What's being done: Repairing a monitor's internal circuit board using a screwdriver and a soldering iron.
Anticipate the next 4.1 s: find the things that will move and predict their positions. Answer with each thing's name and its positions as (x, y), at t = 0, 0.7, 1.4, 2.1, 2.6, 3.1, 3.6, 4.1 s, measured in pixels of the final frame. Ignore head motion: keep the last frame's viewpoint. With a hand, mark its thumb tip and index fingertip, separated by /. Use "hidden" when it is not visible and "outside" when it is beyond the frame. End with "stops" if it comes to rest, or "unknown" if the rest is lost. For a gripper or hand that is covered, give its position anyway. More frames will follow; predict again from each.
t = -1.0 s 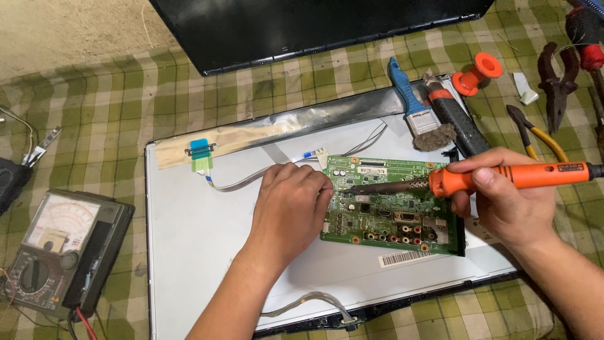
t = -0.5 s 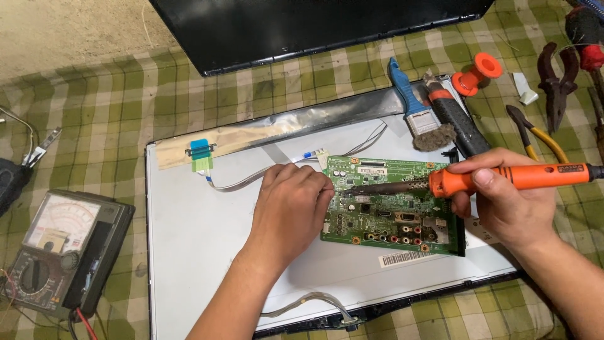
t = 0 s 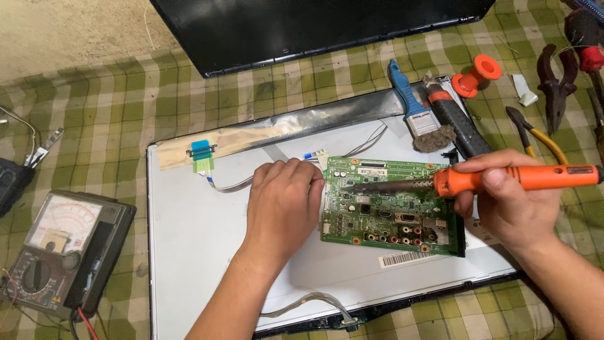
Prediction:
orange soldering iron: (477, 180) outside (467, 192) (513, 148) (505, 176) (493, 181) stops
green circuit board: (391, 206) (391, 206) (385, 205) (405, 192) stops
left hand: (317, 180)/(316, 182) (285, 158)/(278, 174) (313, 187)/(315, 193) (337, 193)/(335, 197) (337, 196)/(336, 197) (335, 195)/(336, 201) stops
right hand: (486, 171)/(465, 168) outside (442, 245)/(453, 196) (538, 157)/(516, 142) (514, 164)/(502, 165) (497, 168)/(485, 168) stops

